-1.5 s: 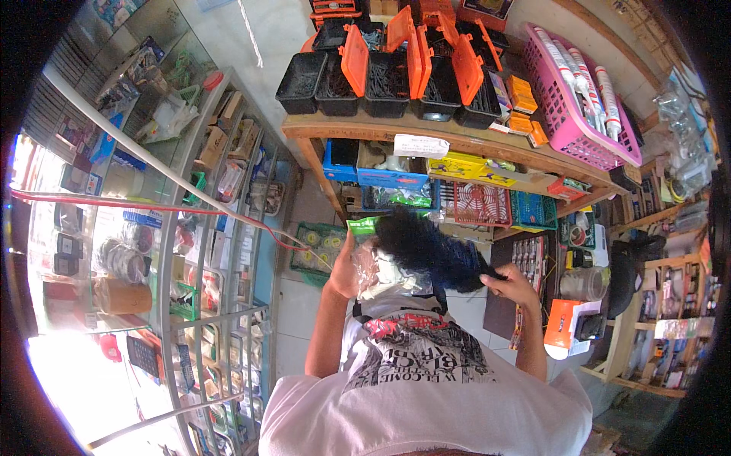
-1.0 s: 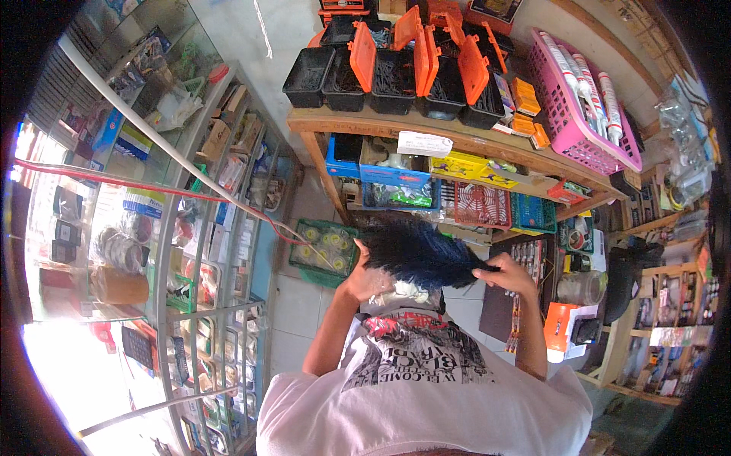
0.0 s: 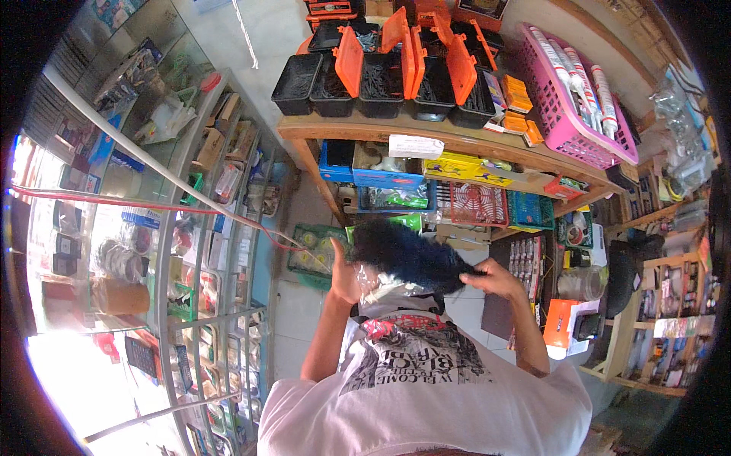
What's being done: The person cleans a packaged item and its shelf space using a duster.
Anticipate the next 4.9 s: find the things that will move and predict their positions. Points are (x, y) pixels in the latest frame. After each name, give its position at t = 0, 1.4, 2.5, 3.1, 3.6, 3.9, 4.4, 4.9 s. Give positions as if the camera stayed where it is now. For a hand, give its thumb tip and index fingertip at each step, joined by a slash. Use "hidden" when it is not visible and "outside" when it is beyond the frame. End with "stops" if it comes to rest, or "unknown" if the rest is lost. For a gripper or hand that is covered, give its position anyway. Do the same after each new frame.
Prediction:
black feather duster with pink handle: (411, 256) (393, 262) (593, 84) (597, 89) stops
clear packet of white taps with green header: (386, 283) (374, 206) (380, 238) (383, 237) (376, 233) (393, 196) (385, 153) (383, 160)
left hand: (330, 240)/(377, 247) (334, 217)/(350, 202) (347, 234)/(366, 219) (349, 228)/(374, 214) (346, 219)/(374, 209) (340, 235)/(366, 225) (342, 262)/(367, 253) (333, 266)/(357, 255)
right hand: (462, 279)/(476, 290) (441, 286)/(447, 299) (597, 118)/(603, 101) (450, 241)/(442, 225) (410, 242)/(404, 230) (425, 207)/(421, 199) (404, 143)/(406, 142) (395, 150)/(400, 144)

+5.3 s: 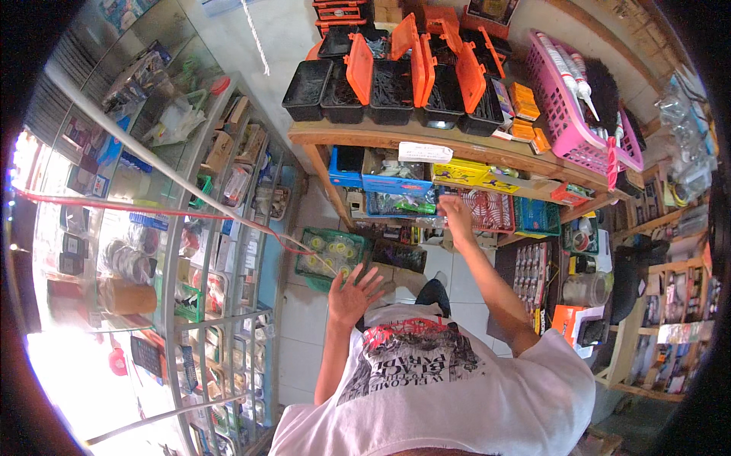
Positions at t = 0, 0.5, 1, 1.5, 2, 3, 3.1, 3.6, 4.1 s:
clear packet of white taps with green header: hidden hidden hidden hidden hidden (406, 224) (407, 225) (402, 242) (418, 279)
left hand: (340, 272)/(363, 264) (328, 296)/(349, 288) (316, 327)/(334, 316) (326, 301)/(346, 293) (374, 243)/(376, 234) (389, 204)/(392, 207) (394, 205)/(396, 209) (385, 248)/(387, 255) (390, 287)/(387, 283)
right hand: (441, 201)/(440, 197) (391, 216)/(398, 214) (385, 202)/(392, 204) (399, 202)/(396, 202) (417, 197)/(413, 197) (427, 199)/(421, 200) (430, 200)/(425, 200) (444, 222)/(432, 229) (427, 250)/(399, 268)

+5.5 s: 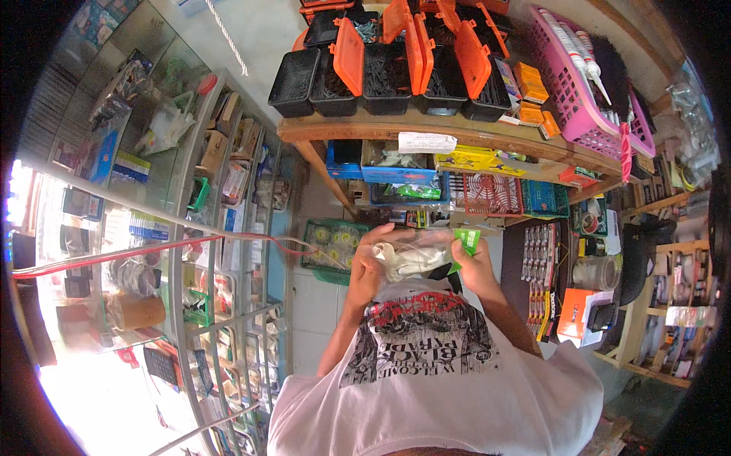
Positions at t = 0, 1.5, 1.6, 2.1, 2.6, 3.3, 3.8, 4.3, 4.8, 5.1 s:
black feather duster with pink handle: (613, 75) (613, 75) (613, 75) (613, 75) (613, 75) (615, 80) (616, 110) (569, 159) (513, 224) (513, 244)
clear packet of white taps with green header: (417, 254) (421, 254) (422, 259) (426, 266) (428, 267) (410, 253) (407, 248) (432, 203) (465, 254) (470, 278)
left hand: (372, 259)/(390, 227) (387, 253)/(401, 240) (385, 252)/(405, 243) (384, 265)/(406, 248) (397, 260)/(412, 249) (373, 256)/(393, 234) (365, 248)/(390, 233) (405, 213)/(412, 187) (458, 249)/(454, 215) (457, 278)/(460, 248)
right hand: (452, 241)/(430, 239) (449, 242)/(444, 249) (454, 241)/(449, 250) (462, 242)/(445, 249) (460, 244)/(460, 257) (615, 132)/(614, 133) (588, 195)/(591, 175) (558, 247)/(541, 268) (533, 291)/(528, 296) (532, 299)/(525, 297)

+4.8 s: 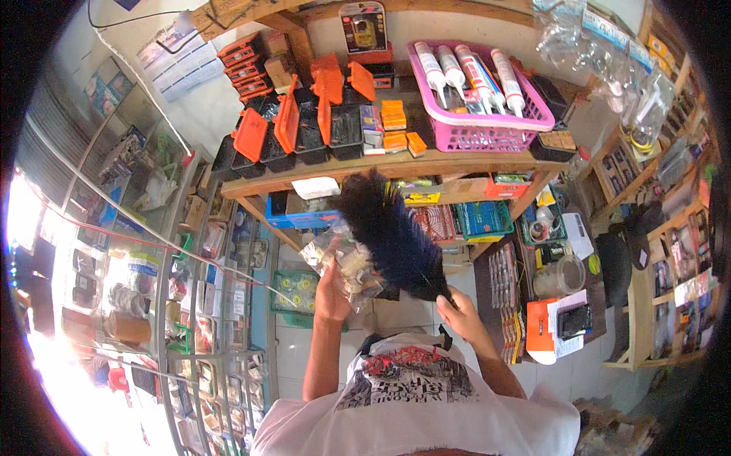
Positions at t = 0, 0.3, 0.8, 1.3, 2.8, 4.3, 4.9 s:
black feather duster with pink handle: (394, 237) (406, 257) (413, 263) (479, 230) (443, 252) (418, 302) (421, 291)
clear packet of white taps with green header: (347, 267) (358, 288) (365, 284) (435, 318) (412, 313) (395, 270) (388, 308)
left hand: (332, 260)/(338, 237) (338, 285)/(347, 264) (345, 287)/(359, 265) (406, 319)/(412, 302) (380, 306)/(392, 305) (361, 296)/(365, 291) (369, 300)/(377, 292)
right hand: (438, 299)/(439, 306) (448, 309)/(443, 310) (451, 318)/(448, 313) (473, 301)/(474, 282) (456, 316)/(457, 312) (458, 330)/(459, 329) (459, 324)/(459, 326)

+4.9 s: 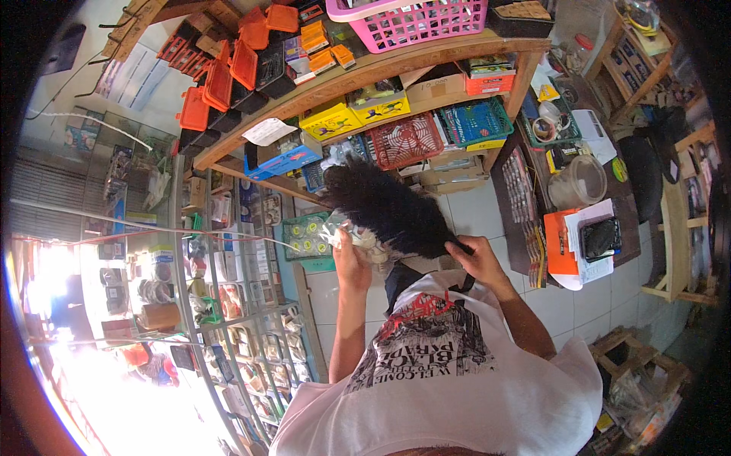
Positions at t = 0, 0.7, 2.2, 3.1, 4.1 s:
black feather duster with pink handle: (391, 212) (397, 203) (443, 155) (391, 154) (405, 180)
clear packet of white taps with green header: (363, 237) (368, 234) (386, 214) (401, 239) (347, 211)
left hand: (339, 231)/(350, 221) (345, 229)/(353, 222) (354, 232)/(371, 213) (393, 265)/(389, 233) (326, 225)/(347, 202)
right hand: (449, 246)/(452, 248) (453, 243)/(457, 247) (431, 242)/(438, 232) (429, 244)/(430, 220) (462, 230)/(460, 239)

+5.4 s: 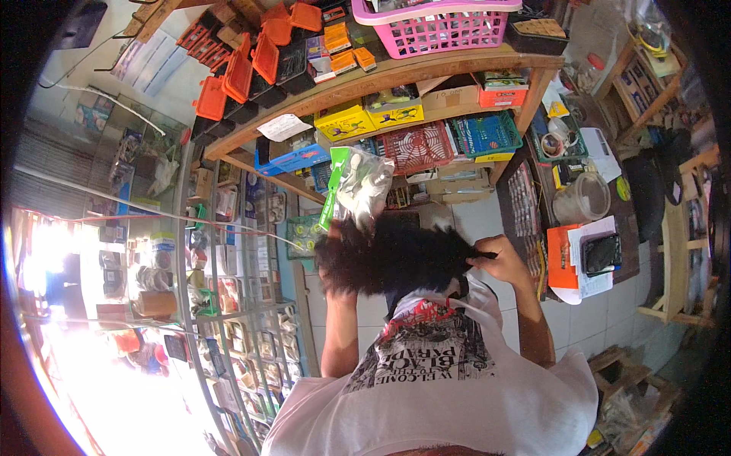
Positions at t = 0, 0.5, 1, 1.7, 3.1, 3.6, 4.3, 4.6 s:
black feather duster with pink handle: (395, 258) (394, 259) (396, 254) (395, 247) (416, 264) (416, 245) (436, 178) (367, 195)
clear packet of white taps with green header: (358, 194) (359, 194) (359, 194) (364, 189) (363, 216) (378, 217) (413, 238) (450, 275)
left hand: (348, 230)/(356, 217) (360, 241)/(347, 222) (372, 245)/(366, 221) (381, 242)/(373, 211) (338, 246)/(348, 233) (365, 252)/(373, 244) (388, 255)/(400, 234) (418, 270)/(452, 256)
right hand: (468, 261)/(474, 259) (467, 262)/(476, 263) (471, 262)/(478, 261) (466, 266)/(476, 263) (495, 264)/(505, 263) (486, 249)/(490, 254) (465, 210)/(459, 237) (440, 210)/(412, 226)

